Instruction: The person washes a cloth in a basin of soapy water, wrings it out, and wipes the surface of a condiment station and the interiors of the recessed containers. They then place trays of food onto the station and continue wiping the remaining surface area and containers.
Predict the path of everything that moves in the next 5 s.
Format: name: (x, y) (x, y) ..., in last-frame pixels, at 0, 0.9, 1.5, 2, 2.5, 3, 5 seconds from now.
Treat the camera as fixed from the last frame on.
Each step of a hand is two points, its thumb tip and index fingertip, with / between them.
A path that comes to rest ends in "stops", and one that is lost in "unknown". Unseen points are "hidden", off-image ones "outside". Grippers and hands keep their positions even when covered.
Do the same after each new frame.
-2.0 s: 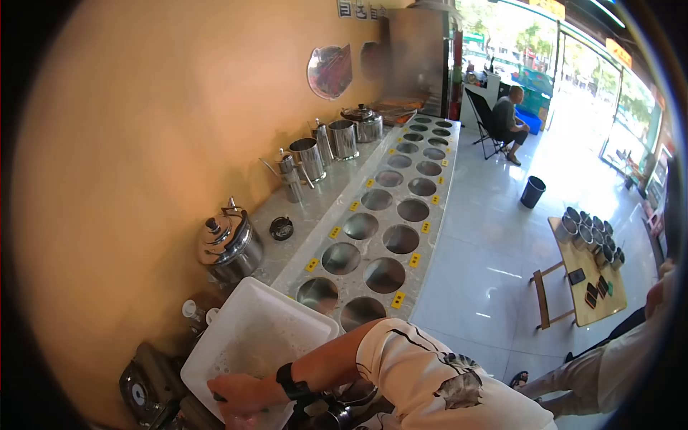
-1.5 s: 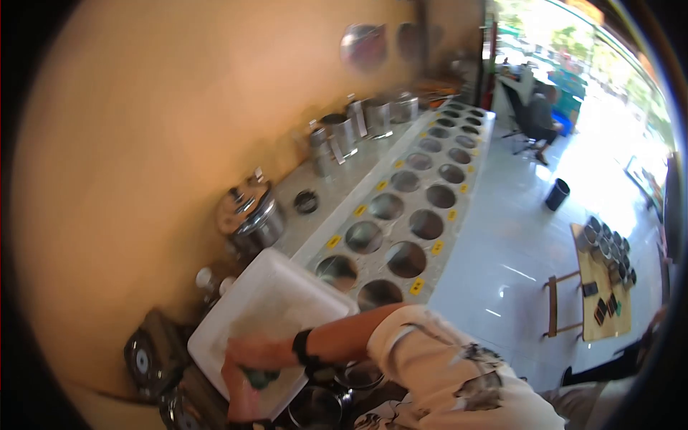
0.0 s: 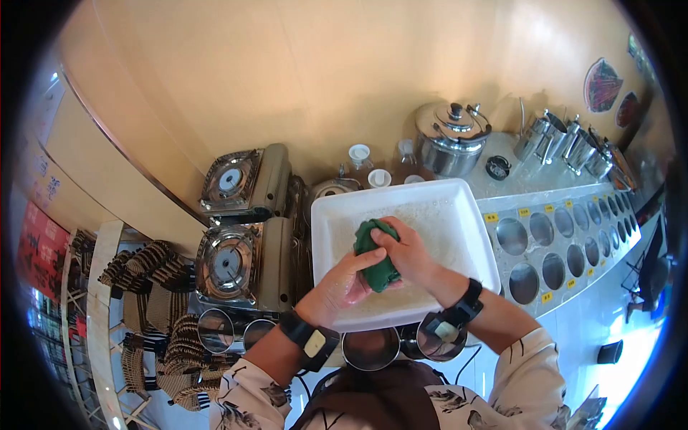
green cleaning cloth: (376, 256) (382, 257) (388, 240) (404, 256) (403, 266) (395, 255) (384, 233)
left hand: (381, 247)/(392, 242) (397, 279)/(391, 268) (376, 237)/(372, 252) (345, 249)/(343, 238) (364, 275)/(368, 269) (339, 233)/(335, 232) (376, 278)/(382, 256)
right hand: (371, 235)/(370, 225) (371, 243)/(379, 235) (398, 242)/(396, 228) (441, 232)/(452, 229) (429, 284)/(431, 276) (459, 241)/(450, 236) (393, 233)/(390, 232)

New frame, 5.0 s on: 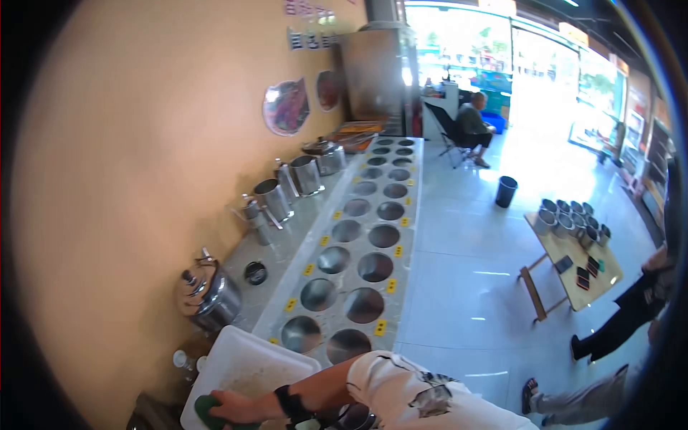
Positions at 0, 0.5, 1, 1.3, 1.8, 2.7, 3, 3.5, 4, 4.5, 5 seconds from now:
green cleaning cloth: (211, 413) (209, 419) (214, 422) (217, 423) (211, 422) (212, 425) outside outside outside (434, 391) (455, 320)
right hand: (210, 411)/(215, 408) (203, 416)/(194, 396) unknown

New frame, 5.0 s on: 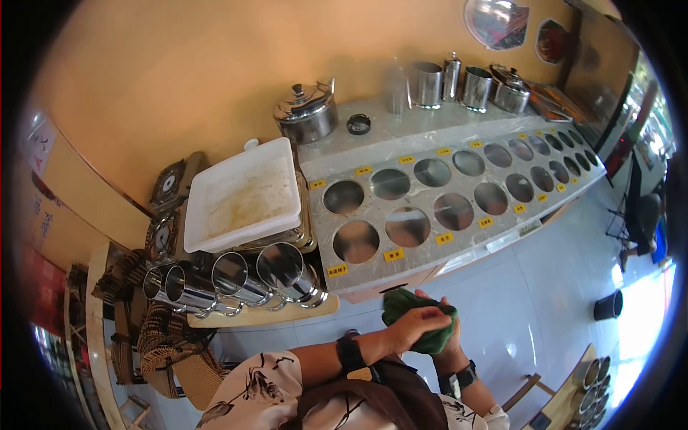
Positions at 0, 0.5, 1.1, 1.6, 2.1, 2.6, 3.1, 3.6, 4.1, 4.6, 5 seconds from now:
green cleaning cloth: (417, 320) (391, 225) (350, 175) (319, 192) (347, 280) (332, 213) (341, 213) (465, 192) (313, 178) (380, 169) (471, 242)
left hand: (449, 318)/(451, 322) (365, 259)/(372, 258) (341, 288)/(343, 291) (354, 294)/(360, 298) (367, 300)/(368, 304) (371, 319)/(372, 322) (368, 315)/(367, 320) (356, 327)/(355, 330) (361, 326)/(359, 330) (357, 293)/(355, 298) (353, 283)/(350, 286)
right hand: (437, 310)/(415, 305) (418, 200)/(399, 202) (350, 189)/(342, 174) (314, 204)/(307, 195) (347, 296)/(337, 296) (332, 195)/(327, 199) (349, 219)/(343, 216) (450, 192)/(447, 187) (323, 194)/(314, 192) (392, 176)/(385, 169) (473, 252)/(474, 249)

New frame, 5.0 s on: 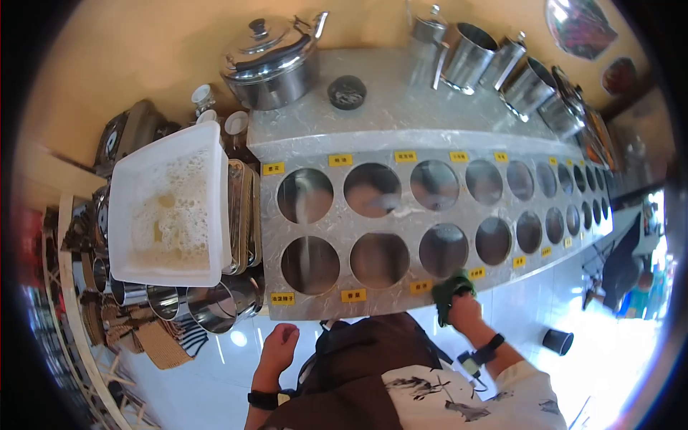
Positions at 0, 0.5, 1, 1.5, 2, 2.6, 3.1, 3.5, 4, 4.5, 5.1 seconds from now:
green cleaning cloth: (451, 295) (416, 251) (349, 231) (374, 334) (270, 275) (324, 303) (270, 266) (272, 276) (281, 247) (397, 260) (379, 218)
left hand: (297, 333)/(294, 329) (273, 347)/(270, 342) (271, 365)/(270, 362) (264, 359)/(262, 356) (270, 365)/(268, 363) (273, 368)/(270, 365) (264, 384)/(261, 379) (246, 362)/(238, 352) (279, 361)/(276, 352) (292, 286)/(285, 273) (292, 284)/(289, 276)
right hand: (448, 309)/(451, 302) (432, 240)/(429, 230) (332, 267)/(336, 257) (358, 331)/(364, 322) (268, 288)/(268, 269) (331, 325)/(316, 313) (264, 294)/(257, 283) (280, 294)/(273, 283) (276, 241)/(283, 232) (407, 248)/(401, 238) (354, 220)/(359, 214)

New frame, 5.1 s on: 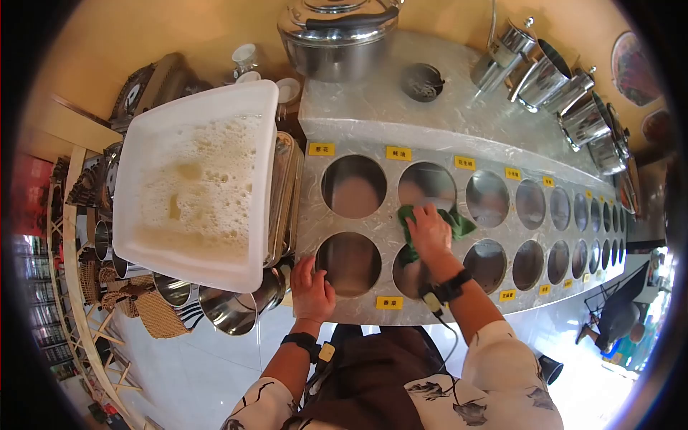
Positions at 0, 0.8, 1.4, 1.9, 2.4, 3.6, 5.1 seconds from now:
green cleaning cloth: (433, 226) (411, 227) (408, 226) (395, 218) (390, 214) (396, 184) (411, 359)
right hand: (406, 223)/(413, 218) (393, 234)/(396, 230) (392, 234)/(395, 228) (394, 224)/(397, 213) (395, 218)/(394, 212) (376, 156)/(382, 152) (433, 362)/(428, 358)

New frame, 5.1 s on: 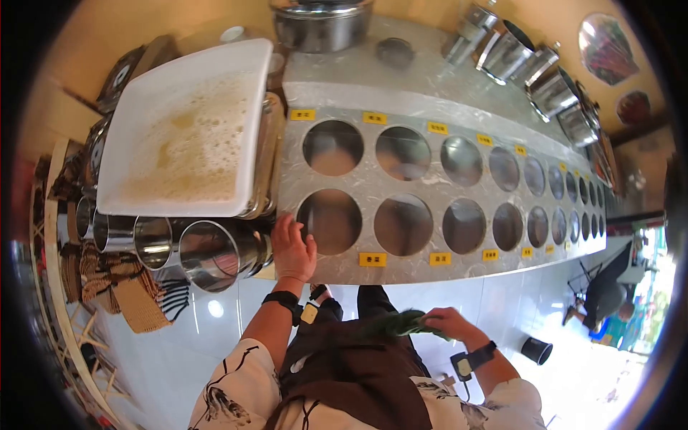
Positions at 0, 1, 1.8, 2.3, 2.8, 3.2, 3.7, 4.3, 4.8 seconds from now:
green cleaning cloth: (400, 324) (435, 197) (432, 246) (433, 199) (471, 185) (485, 205) (478, 353) (491, 209) (479, 170)
right hand: (423, 324)/(417, 322) (432, 207)/(429, 197) (389, 271)/(387, 254) (386, 186)/(390, 165) (473, 190)/(480, 178) (488, 236)/(491, 233) (484, 341)/(483, 345) (491, 203)/(502, 194) (483, 138)/(488, 139)

